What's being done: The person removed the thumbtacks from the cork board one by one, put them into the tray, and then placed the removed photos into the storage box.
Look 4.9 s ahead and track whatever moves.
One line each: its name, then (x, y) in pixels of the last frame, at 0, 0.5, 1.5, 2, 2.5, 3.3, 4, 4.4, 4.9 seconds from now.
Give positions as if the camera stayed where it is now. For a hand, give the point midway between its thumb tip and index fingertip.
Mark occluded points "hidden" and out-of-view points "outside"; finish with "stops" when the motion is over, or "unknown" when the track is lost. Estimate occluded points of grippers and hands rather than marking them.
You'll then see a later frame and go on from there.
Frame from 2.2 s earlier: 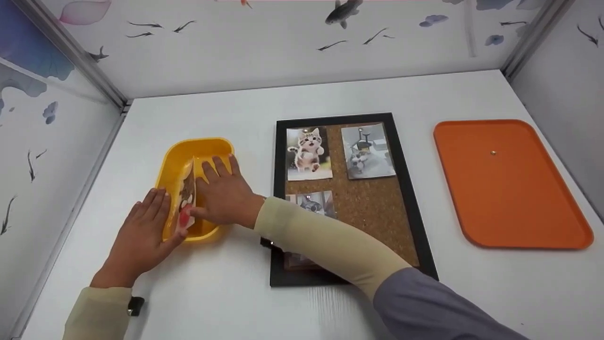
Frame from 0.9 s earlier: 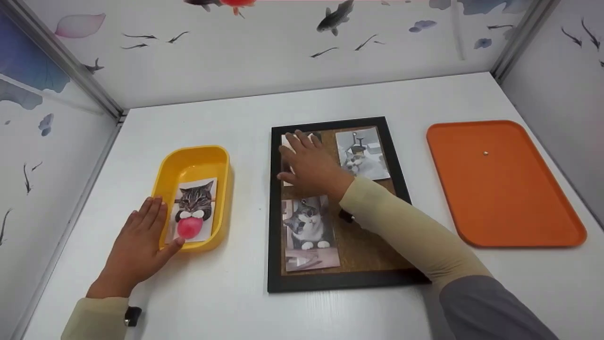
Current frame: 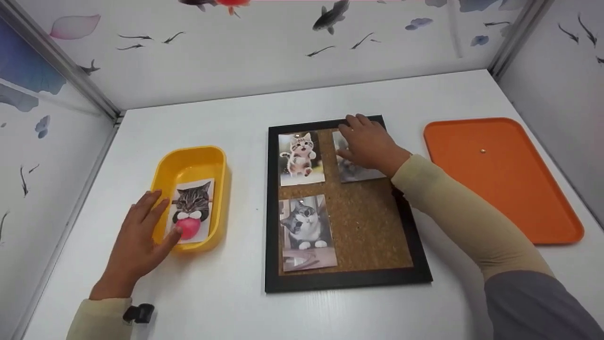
left hand: (187, 216) (282, 238) unknown
right hand: (344, 142) (346, 154) (321, 182) (304, 199) (304, 202) (303, 198) (304, 202) stops

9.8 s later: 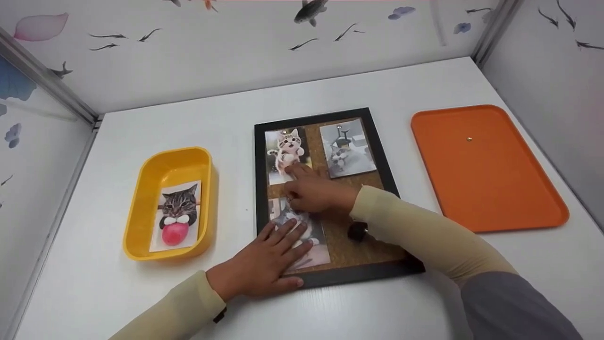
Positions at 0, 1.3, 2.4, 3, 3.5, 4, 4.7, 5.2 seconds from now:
small metal thumbtack: hidden hidden hidden hidden (358, 172) (381, 166) (428, 155) (458, 154)
right hand: (298, 204) (294, 199) (316, 188) (330, 181) (357, 178) (387, 170) (433, 161) (462, 162)

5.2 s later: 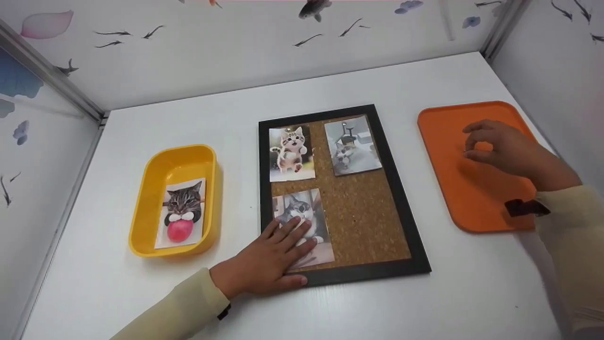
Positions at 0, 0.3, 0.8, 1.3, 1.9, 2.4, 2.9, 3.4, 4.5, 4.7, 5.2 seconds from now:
small metal thumbtack: (465, 152) (473, 159) (477, 166) stops
right hand: (469, 160) (476, 165) (481, 167) (480, 169) (481, 166) (467, 160) (432, 164) (383, 177) (320, 194) (314, 196) (311, 198)

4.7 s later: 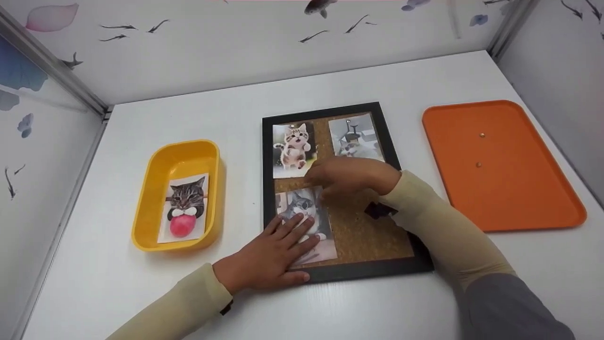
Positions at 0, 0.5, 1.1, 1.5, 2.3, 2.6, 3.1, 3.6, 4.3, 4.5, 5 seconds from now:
photo of gray and white cat: (305, 226) (305, 226) (305, 227) (304, 225) (304, 225) (305, 225) (304, 226) (303, 225) (303, 212) (302, 206) (289, 191)
right hand: (317, 193) (314, 195) (314, 202) (315, 203) (317, 208) (315, 202) (316, 203) (316, 203) (321, 194) (319, 187) (306, 173)

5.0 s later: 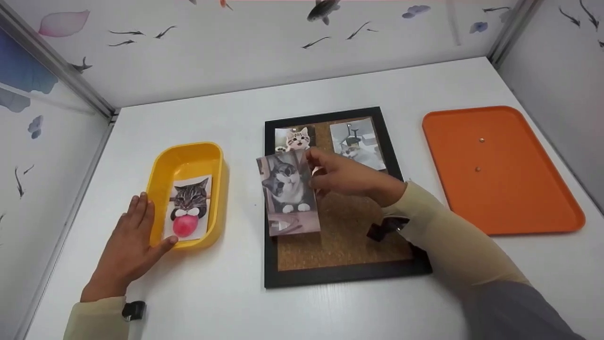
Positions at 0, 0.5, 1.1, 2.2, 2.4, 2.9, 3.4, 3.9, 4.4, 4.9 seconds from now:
photo of gray and white cat: (290, 193) (265, 185) (240, 179) (204, 183) (201, 187) (183, 193) (176, 199) (181, 202) (185, 205) (187, 205)
right hand: (306, 175) (282, 169) (257, 163) (220, 167) (216, 170) (199, 179) (190, 184) (191, 185) (189, 183) (208, 177)

